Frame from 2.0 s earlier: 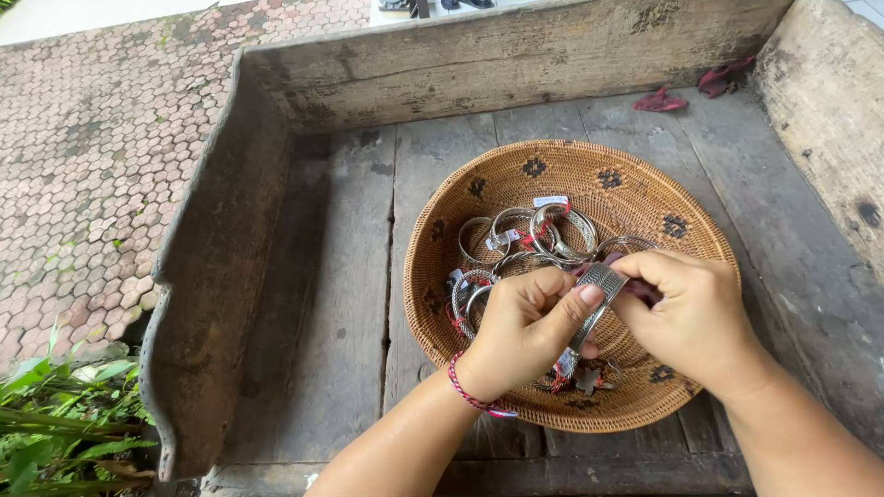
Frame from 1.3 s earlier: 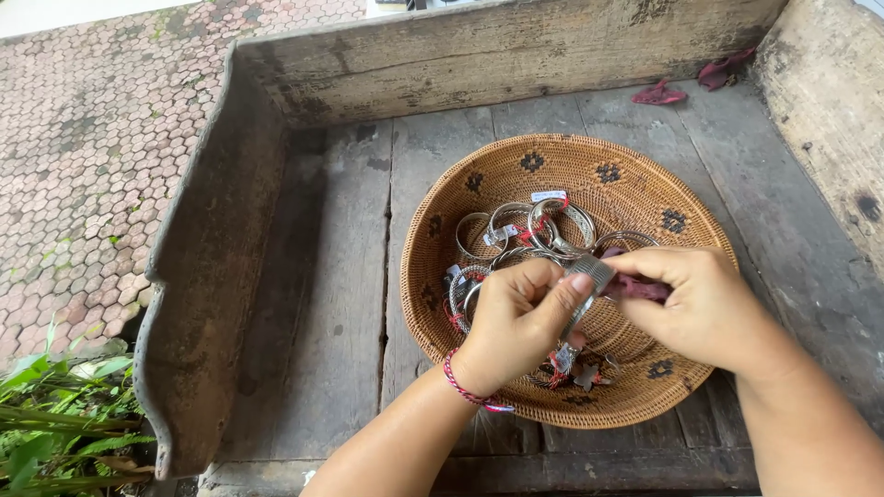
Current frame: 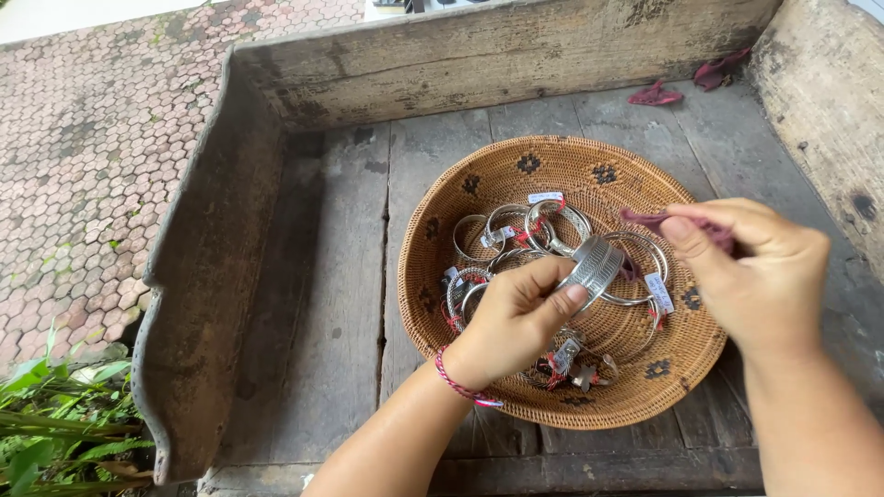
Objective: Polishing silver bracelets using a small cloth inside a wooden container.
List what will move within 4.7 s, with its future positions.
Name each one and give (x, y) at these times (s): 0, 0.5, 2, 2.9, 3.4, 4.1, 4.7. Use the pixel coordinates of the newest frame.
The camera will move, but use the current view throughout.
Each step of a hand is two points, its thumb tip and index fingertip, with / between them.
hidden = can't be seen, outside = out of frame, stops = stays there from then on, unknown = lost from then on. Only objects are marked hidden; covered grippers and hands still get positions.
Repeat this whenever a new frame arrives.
small maroon polishing cloth: (687, 228) (622, 289) (620, 261) (618, 257) (619, 254) (612, 268) (585, 293)
left hand: (584, 294)/(589, 299) (586, 303)/(582, 320) (596, 308)/(593, 315) (584, 295)/(585, 300) (588, 303)/(587, 307) (592, 307)/(589, 308) (583, 297)/(587, 294)
right hand: (666, 225)/(676, 209) (613, 268)/(615, 247) (629, 264)/(637, 254) (624, 275)/(634, 254) (628, 268)/(625, 265) (618, 270)/(621, 262) (588, 306)/(595, 293)

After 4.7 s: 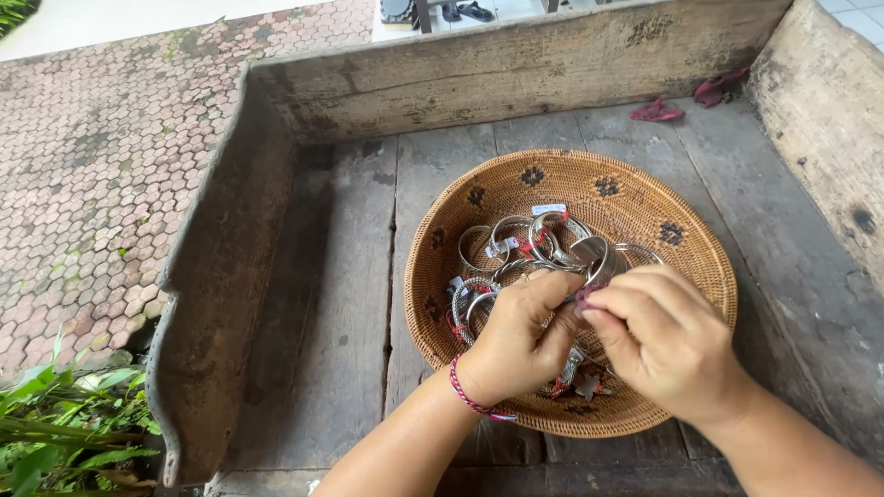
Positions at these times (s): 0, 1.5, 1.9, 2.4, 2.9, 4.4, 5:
wide patterned silver cuff bracelet: (591, 266) (589, 298) (584, 296) (575, 291) (593, 318) (567, 284) (606, 276)
small maroon polishing cloth: (586, 301) (611, 280) (609, 294) (600, 321) (606, 286) (569, 334) (666, 253)
left hand: (583, 305)/(588, 302) (600, 342)/(567, 342) (588, 343)/(582, 348) (576, 340)/(551, 348) (617, 369)/(558, 370) (544, 251)/(553, 284) (606, 315)/(606, 314)
right hand: (589, 314)/(595, 300) (619, 302)/(616, 290) (617, 316)/(615, 303) (608, 340)/(602, 326) (621, 302)/(615, 291) (583, 353)/(577, 339) (674, 258)/(672, 244)

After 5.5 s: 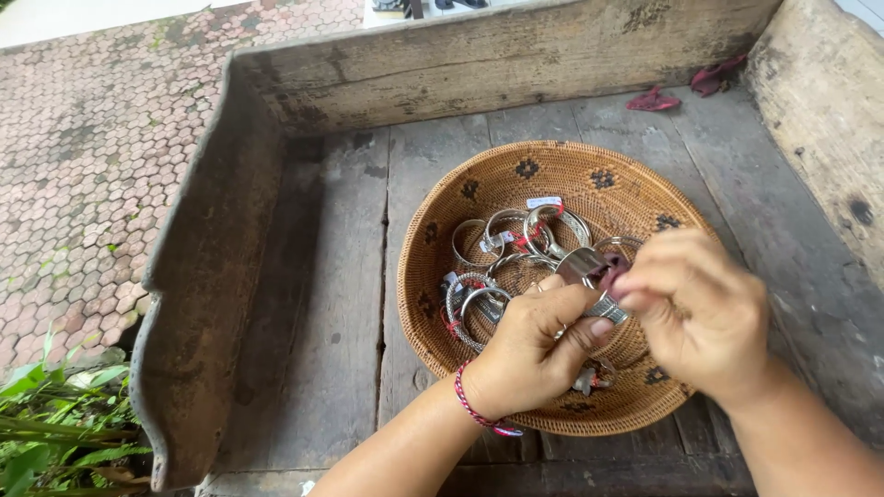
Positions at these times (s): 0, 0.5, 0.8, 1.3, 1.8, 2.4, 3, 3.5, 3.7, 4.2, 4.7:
small maroon polishing cloth: (615, 279) (612, 307) (602, 318) (612, 291) (621, 281) (606, 299) (603, 310) (617, 283) (621, 284) (610, 301) (620, 282)
left hand: (607, 327)/(612, 317) (605, 322)/(604, 321) (597, 317)/(596, 320) (596, 314)/(598, 314) (607, 325)/(609, 323) (605, 322)/(607, 321) (602, 320)/(602, 325) (602, 326)/(605, 318) (603, 325)/(607, 314) (596, 313)/(590, 316) (593, 315)/(606, 300)
right hand: (623, 297)/(622, 285) (623, 317)/(616, 300) (611, 325)/(610, 312) (621, 313)/(618, 297) (630, 292)/(629, 274) (619, 317)/(612, 299) (612, 326)/(609, 308) (627, 309)/(625, 298) (629, 302)/(628, 287) (616, 324)/(611, 311) (630, 298)/(631, 283)

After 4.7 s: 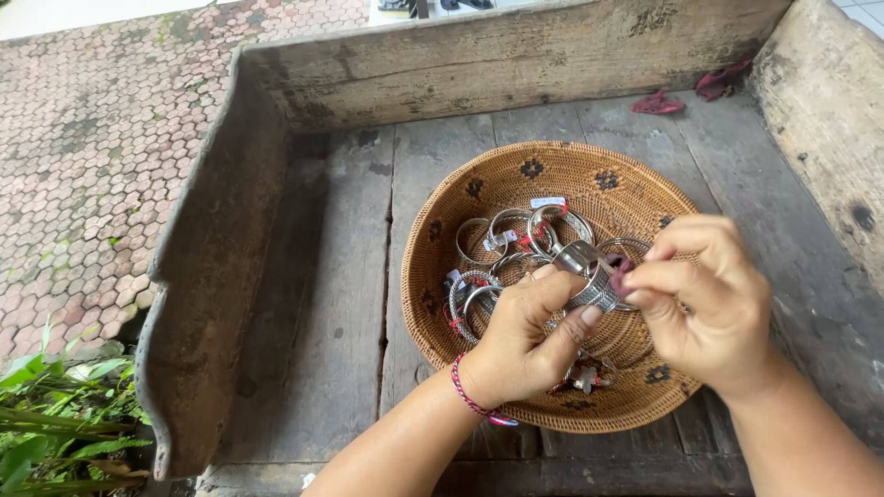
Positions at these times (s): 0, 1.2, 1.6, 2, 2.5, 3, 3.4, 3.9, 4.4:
wide patterned silver cuff bracelet: (588, 277) (588, 284) (578, 280) (577, 276) (587, 290) (586, 284) (589, 283) (589, 285) (584, 305)
small maroon polishing cloth: (622, 279) (616, 283) (602, 295) (589, 311) (614, 281) (617, 285) (624, 275) (614, 292) (603, 302)
left hand: (595, 311)/(607, 296) (609, 323)/(612, 304) (608, 319)/(593, 323) (597, 322)/(577, 333) (610, 327)/(615, 316) (603, 323)/(606, 308) (605, 324)/(603, 312) (603, 328)/(610, 313) (575, 328)/(557, 340)
right hand: (630, 295)/(632, 280) (632, 298)/(625, 287) (607, 312)/(609, 304) (602, 328)/(594, 317) (624, 301)/(624, 297) (633, 304)/(630, 299) (638, 292)/(636, 283) (634, 312)/(622, 307) (624, 316)/(610, 312)

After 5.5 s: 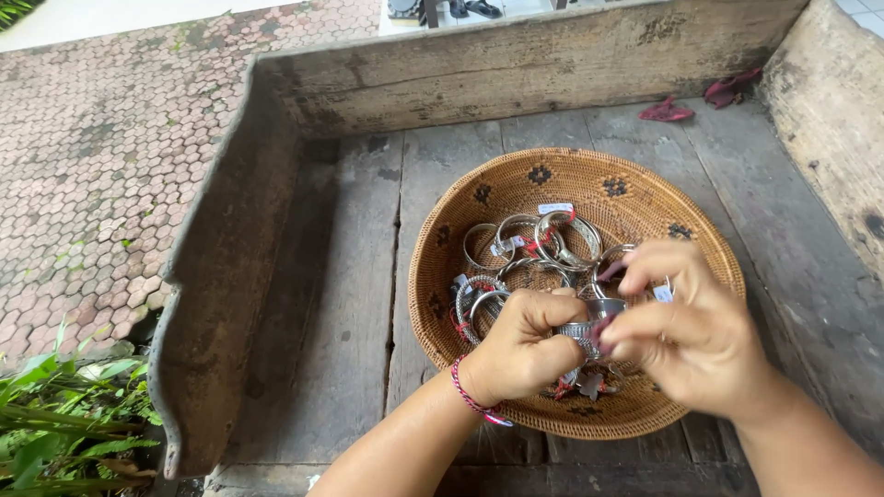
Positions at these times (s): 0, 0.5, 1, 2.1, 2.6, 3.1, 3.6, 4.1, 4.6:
wide patterned silver cuff bracelet: (586, 329) (585, 323) (598, 323) (599, 310) stops
small maroon polishing cloth: (602, 331) (600, 331) (625, 307) (621, 293) (605, 298) (606, 290) (601, 304) (615, 290) (610, 300)
left hand: (590, 341)/(563, 355) (587, 338)/(565, 355) (613, 346)/(602, 335) (613, 337)/(580, 336) (608, 332)/(590, 331) (610, 333)/(582, 333) (613, 331)/(582, 334) (611, 333)/(574, 336) (612, 334)/(587, 335)
right hand: (621, 353)/(607, 340) (614, 360)/(603, 355) (644, 317)/(635, 314) (638, 316)/(628, 307) (625, 319)/(614, 311) (620, 316)/(610, 308) (621, 328)/(609, 318) (633, 317)/(620, 310) (628, 320)/(615, 314)

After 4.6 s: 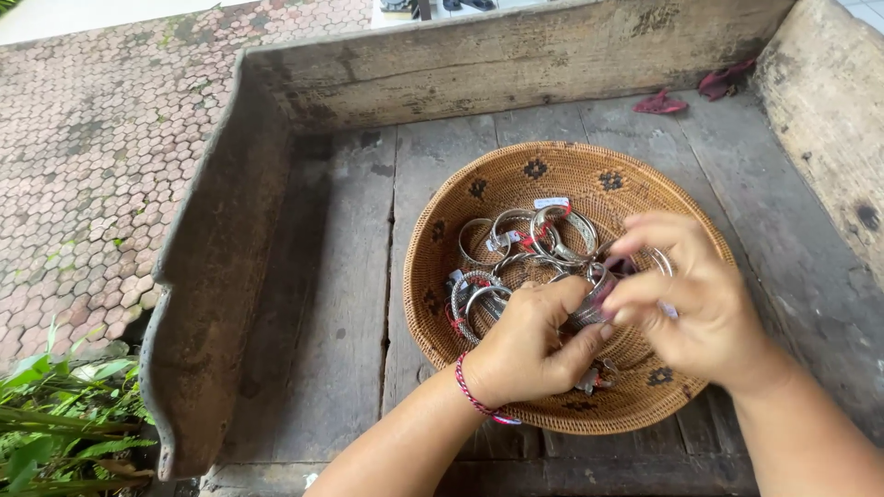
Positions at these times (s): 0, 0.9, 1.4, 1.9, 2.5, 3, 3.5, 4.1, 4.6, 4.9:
wide patterned silver cuff bracelet: (590, 305) (572, 296) (591, 308) (582, 302) (579, 304) (589, 305) (574, 307) (591, 311) (614, 328) (609, 307)
small maroon polishing cloth: (605, 294) (589, 312) (617, 290) (595, 305) (587, 316) (608, 279) (587, 318) (622, 281) (667, 308) (643, 267)
left hand: (607, 328)/(582, 330) (599, 335)/(575, 335) (608, 331)/(568, 331) (590, 324)/(574, 327) (592, 327)/(571, 331) (601, 329)/(565, 328) (589, 333)/(574, 331) (608, 333)/(560, 336) (629, 378)/(607, 328) (618, 344)/(579, 334)
right hand: (622, 315)/(610, 308) (601, 329)/(588, 326) (622, 303)/(646, 260) (599, 324)/(627, 287) (595, 325)/(616, 288) (619, 294)/(648, 249) (592, 331)/(605, 303) (627, 299)/(625, 255) (678, 313)/(690, 286) (650, 281)/(655, 255)

